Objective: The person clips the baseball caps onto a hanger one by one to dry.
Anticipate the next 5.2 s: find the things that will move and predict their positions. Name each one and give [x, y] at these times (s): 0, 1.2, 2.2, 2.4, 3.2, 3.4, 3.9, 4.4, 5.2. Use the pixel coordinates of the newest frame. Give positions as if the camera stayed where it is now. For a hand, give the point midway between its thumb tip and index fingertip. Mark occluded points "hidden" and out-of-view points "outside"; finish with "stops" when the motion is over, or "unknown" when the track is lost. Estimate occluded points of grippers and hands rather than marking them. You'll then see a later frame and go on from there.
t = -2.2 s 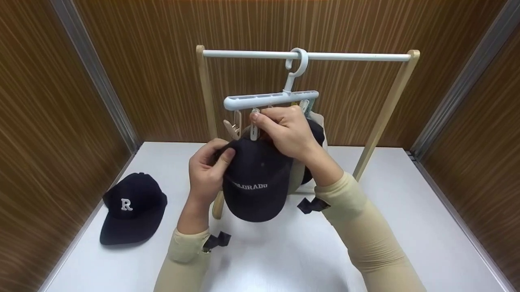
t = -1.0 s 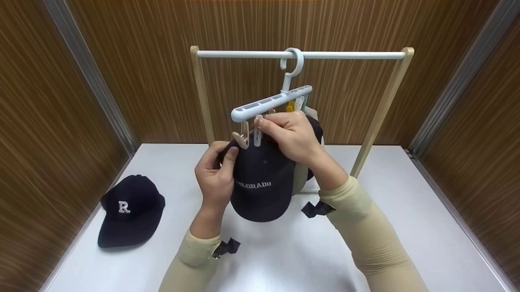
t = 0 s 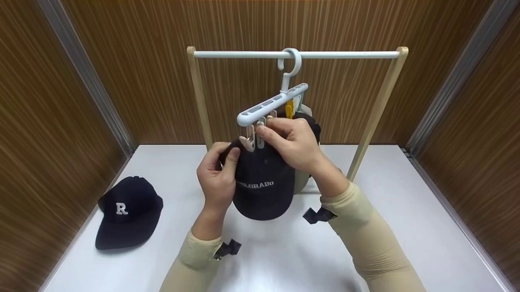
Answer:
dark gray COLORADO baseball cap: [263, 178] [264, 176] [265, 178] [265, 177] [263, 175] [263, 175] [259, 173] [256, 174] [251, 169]
left hand: [244, 146] [243, 146] [237, 151] [237, 152] [237, 154] [237, 154] [237, 154] [233, 152] [227, 154]
right hand: [266, 132] [271, 142] [282, 155] [284, 157] [285, 162] [285, 161] [283, 162] [279, 165] [270, 174]

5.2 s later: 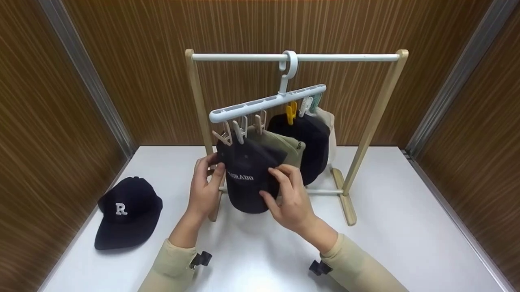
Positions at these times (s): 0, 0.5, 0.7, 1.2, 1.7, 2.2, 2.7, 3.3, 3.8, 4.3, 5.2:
dark gray COLORADO baseball cap: [249, 172] [246, 168] [246, 165] [245, 160] [241, 156] [238, 155] [232, 165] stops
left hand: [226, 157] [228, 160] [228, 162] [231, 164] [226, 163] [215, 163] [200, 164] [178, 163] [161, 157] [145, 160] [125, 168]
right hand: [269, 177] [259, 187] [256, 190] [249, 193] [243, 192] [237, 194] [230, 196] [218, 197] [204, 197] [190, 202] [183, 201]

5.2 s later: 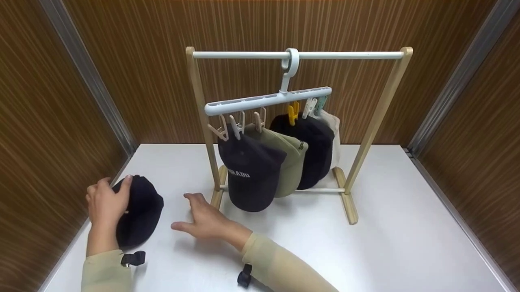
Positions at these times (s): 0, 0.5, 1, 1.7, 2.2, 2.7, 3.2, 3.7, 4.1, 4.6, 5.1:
navy baseball cap with white R: [136, 211] [136, 212] [138, 212] [146, 214] [156, 216] [164, 220] [169, 226] [171, 229] [179, 234] [190, 239] [192, 239]
left hand: [122, 175] [124, 180] [126, 182] [139, 185] [150, 188] [160, 191] [167, 195] [170, 193] [172, 196] [177, 204] [177, 207]
right hand: [184, 207] [183, 208] [181, 206] [187, 202] [190, 200] [191, 200] [188, 205] [190, 209] [192, 211] [197, 213] [198, 210]

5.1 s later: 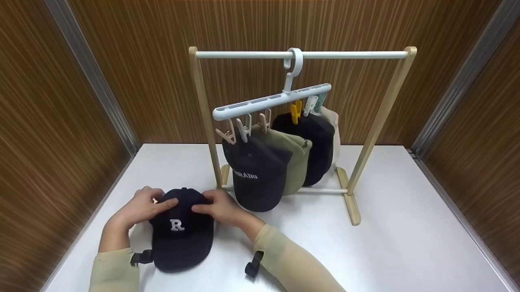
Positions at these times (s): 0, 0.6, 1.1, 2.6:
navy baseball cap with white R: [182, 230] [189, 224] [189, 219] hidden
left hand: [177, 201] [181, 195] [181, 190] unknown

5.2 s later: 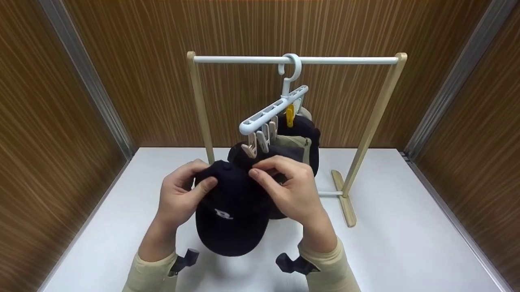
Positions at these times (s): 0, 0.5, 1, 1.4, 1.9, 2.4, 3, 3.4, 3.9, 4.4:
navy baseball cap with white R: [230, 208] [236, 203] [237, 201] [233, 199] [229, 196] [226, 195] [224, 197] [222, 193] stops
left hand: [222, 175] [229, 169] [231, 167] [225, 166] [219, 164] [216, 163] [212, 164] stops
right hand: [257, 170] [258, 163] [248, 149] [234, 135] [221, 124] [216, 117] stops

